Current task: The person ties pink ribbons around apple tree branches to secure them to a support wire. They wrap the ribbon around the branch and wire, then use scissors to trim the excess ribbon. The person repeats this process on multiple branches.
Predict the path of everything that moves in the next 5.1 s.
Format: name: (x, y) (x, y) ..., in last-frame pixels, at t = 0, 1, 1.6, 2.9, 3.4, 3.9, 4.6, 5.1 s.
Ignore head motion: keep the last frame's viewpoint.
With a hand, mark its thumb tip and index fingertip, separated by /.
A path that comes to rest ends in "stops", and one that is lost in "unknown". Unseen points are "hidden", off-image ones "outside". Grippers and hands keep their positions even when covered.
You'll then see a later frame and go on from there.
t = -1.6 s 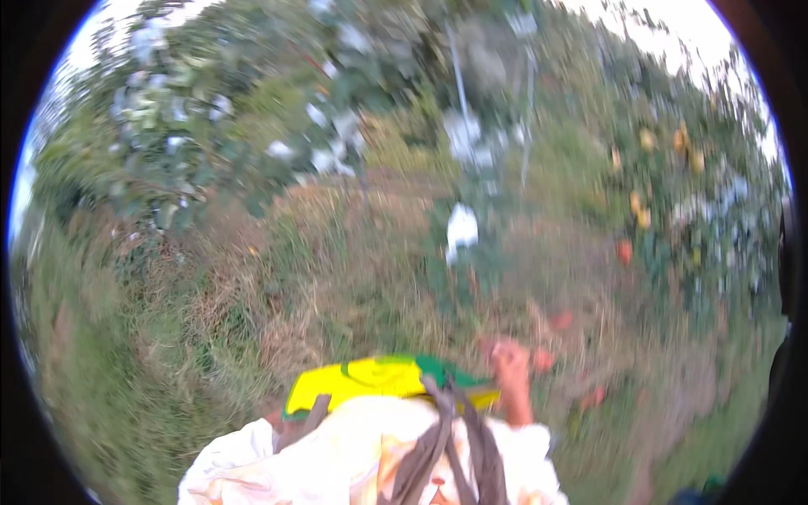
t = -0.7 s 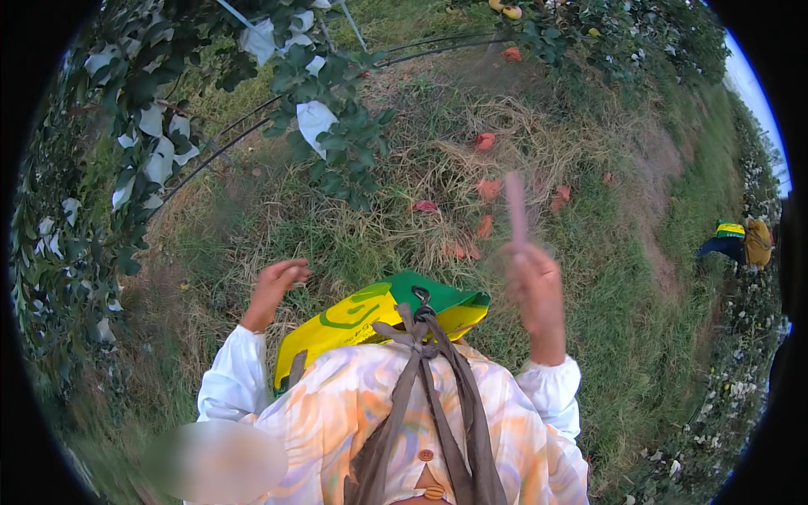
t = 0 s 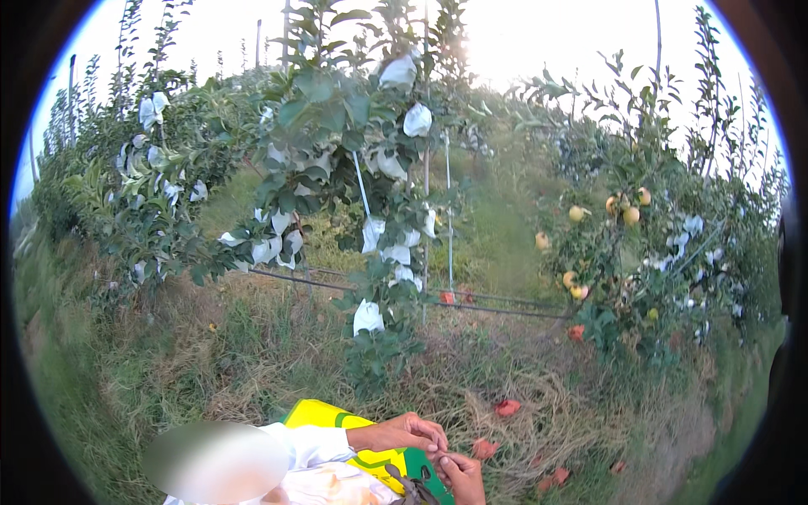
pink ribbon: (441, 454) (487, 291) (499, 176) (449, 137) (444, 124) stops
leafy apple branch: (436, 50) (436, 50) (457, 41) (445, 36) (437, 49) (442, 47) (444, 35) (443, 29)
left hand: (434, 448)/(444, 451) (466, 170)/(471, 158) (433, 63)/(435, 56) (433, 53)/(433, 55) (429, 85)/(430, 81) (431, 78)/(435, 80) (437, 68)/(435, 66) (436, 68)/(435, 65)
right hand: (444, 460)/(438, 457) (500, 303)/(497, 304) (509, 186)/(506, 189) (440, 63)/(435, 62) (445, 84)/(439, 85) (439, 82)/(434, 85) (448, 72)/(440, 75) (458, 71)/(456, 70)

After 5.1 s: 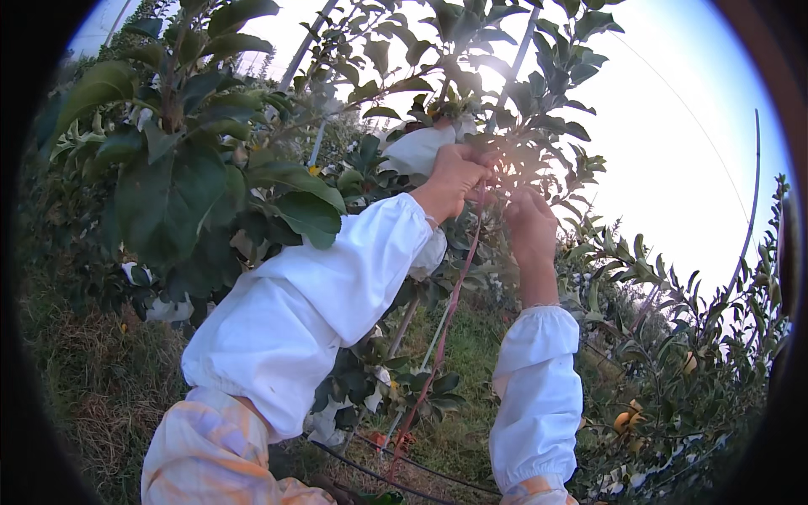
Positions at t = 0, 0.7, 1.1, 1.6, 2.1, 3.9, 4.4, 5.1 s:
pink ribbon: (457, 284) (402, 320) (419, 290) (437, 285) (438, 289) (489, 301) (492, 313) (369, 339)
leafy apple branch: (550, 83) (561, 96) (548, 94) (552, 103) (547, 98) (552, 151) (555, 166) (528, 184)
left hand: (490, 171)/(489, 165) (489, 188)/(487, 180) (466, 174)/(468, 168) (475, 172)/(475, 168) (479, 177)/(473, 179) (502, 193)/(507, 202) (504, 266)/(507, 273) (383, 343)/(383, 351)
right hand: (522, 192)/(519, 188) (495, 174)/(491, 166) (488, 173)/(486, 169) (488, 176)/(483, 172) (486, 188)/(490, 178) (480, 337)/(461, 350) (495, 339)/(479, 347) (381, 441)/(371, 451)

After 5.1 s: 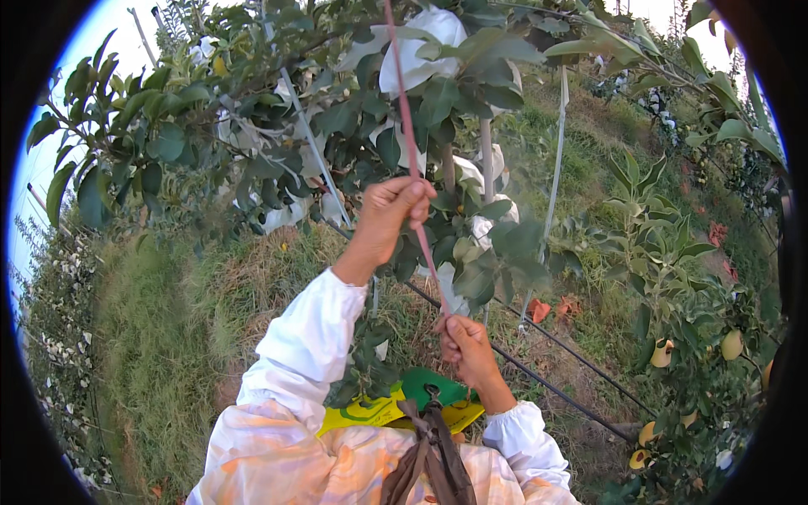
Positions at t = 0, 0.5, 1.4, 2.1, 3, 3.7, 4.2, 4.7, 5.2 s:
pink ribbon: (415, 183) (462, 210) (548, 110) (536, 150) (450, 207) (486, 247) (482, 248) (493, 224) (461, 188)
black-handled scissors: (432, 396) (432, 396) (432, 396) (432, 396) (432, 396) (432, 396) (424, 394) (451, 383) (497, 360)
leafy apple branch: outside outside hidden (612, 21) hidden hidden hidden hidden hidden
left hand: (421, 184)/(431, 195) (464, 173)/(467, 175) (477, 186)/(477, 186) (480, 202)/(476, 206) (417, 250)/(424, 259) (472, 321)/(478, 325) (463, 313)/(466, 321) (458, 304)/(460, 316) (462, 303)/(467, 317)
right hand: (453, 321)/(440, 333) (460, 322)/(450, 324) (473, 165)/(508, 120) (488, 7)/outside (447, 323)/(443, 332) (484, 359)/(483, 364) (426, 389)/(429, 386) (427, 389)/(425, 378) (492, 372)/(510, 369)

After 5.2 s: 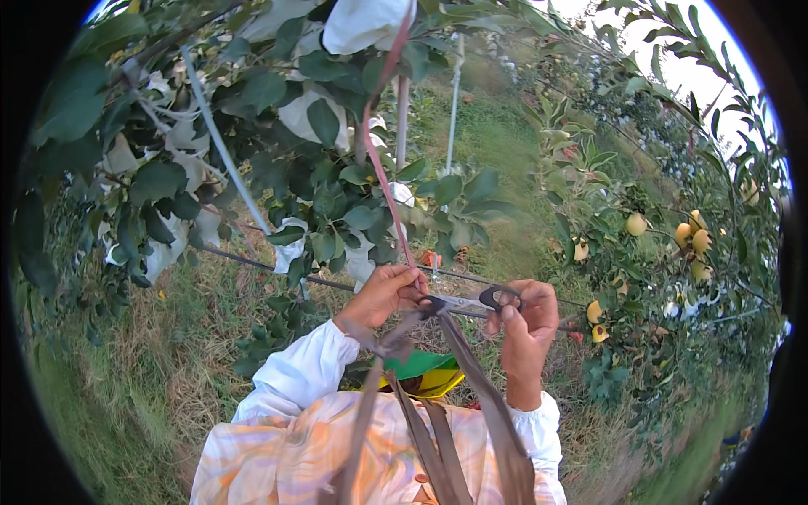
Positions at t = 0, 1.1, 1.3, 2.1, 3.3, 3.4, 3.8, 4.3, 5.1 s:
pink ribbon: (376, 158) (372, 169) (370, 164) (379, 139) (378, 136) (378, 137) (438, 149) (179, 183) (204, 127)
black-handled scissors: (470, 306) (420, 294) (421, 298) (468, 269) (426, 308) (429, 308) (429, 316) (436, 327) (424, 339)
left hand: (413, 269)/(423, 280) (416, 257)/(432, 265) (414, 254)/(425, 263) (419, 266)/(429, 276) (397, 260)/(405, 271) (394, 265)/(402, 276) (420, 290)/(425, 277) (427, 294)/(430, 293) (410, 322)/(414, 319)
right hand: (503, 308)/(518, 298) (432, 324)/(426, 316) (427, 332)/(426, 321) (487, 298)/(480, 294) (461, 311)/(418, 311) (465, 313)/(423, 312) (458, 330)/(421, 321) (474, 341)/(426, 332) (460, 357)/(416, 353)

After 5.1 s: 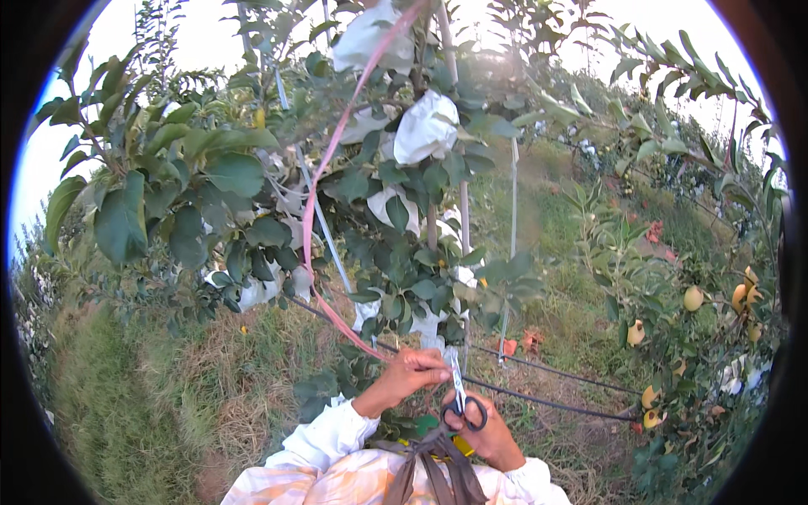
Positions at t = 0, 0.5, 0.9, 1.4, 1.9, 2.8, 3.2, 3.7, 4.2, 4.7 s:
pink ribbon: (311, 202) (329, 192) (335, 188) (309, 215) (295, 226) (364, 232) (489, 211) (513, 204) (476, 213) (486, 193)
black-handled scissors: (461, 396) (470, 388) (471, 376) (462, 372) (476, 378) (516, 386) (526, 409) hidden hidden hidden
leafy apple branch: (511, 19) (511, 19) (511, 19) hidden hidden hidden outside outside outside outside
left hand: (448, 376)/(452, 375) (456, 367)/(462, 366) (456, 358)/(462, 356) (456, 350)/(458, 347) (472, 356)/(477, 354) (450, 353)/(457, 353) (448, 377)/(445, 383) (462, 409)/(460, 413) (435, 263)/(443, 250) (432, 219)/(432, 215)
right hand: (478, 405)/(446, 401) (490, 394)/(459, 391) (489, 379)/(460, 379) (476, 381)/(450, 372) (492, 387)/(462, 379) (505, 398)/(509, 377) (516, 415)/(529, 408) (495, 245)/(482, 249) (470, 214)/(465, 224) (456, 212)/(458, 216)

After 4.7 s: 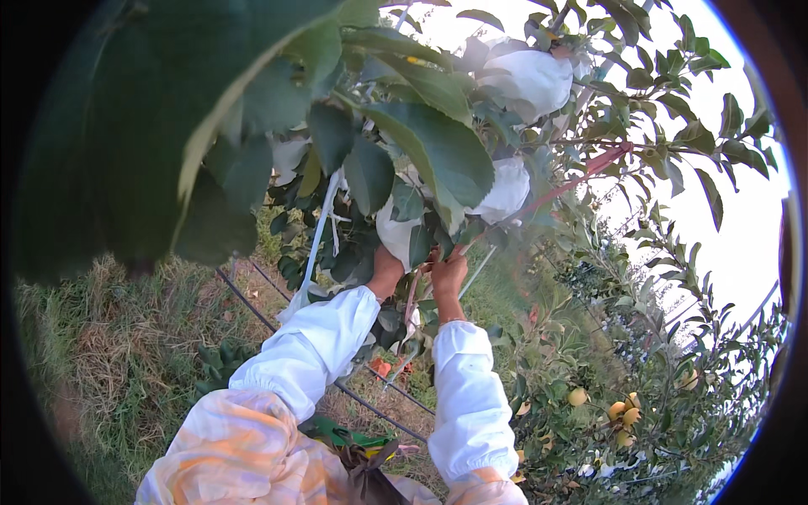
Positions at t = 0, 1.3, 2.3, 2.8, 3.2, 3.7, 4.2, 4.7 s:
pink ribbon: (465, 246) (482, 257) (419, 305) (401, 315) (401, 311) (408, 295) (409, 269) (411, 305)
leafy apple branch: (688, 141) (570, 330) (559, 315) (569, 338) (560, 345) (542, 333) (527, 315) (521, 314)
left hand: (400, 243)/(399, 236) (395, 284)/(396, 296) (396, 261)/(398, 260) (407, 253)/(405, 246) (409, 252)/(408, 246) (407, 240)/(404, 230) (399, 257)/(399, 250) (420, 290)/(411, 302)
right hand: (427, 248)/(427, 252) (535, 268)/(517, 275) (444, 257)/(438, 263) (418, 252)/(409, 262) (409, 255)/(407, 264) (416, 278)/(419, 271) (414, 258)/(404, 264) (421, 268)/(421, 274)

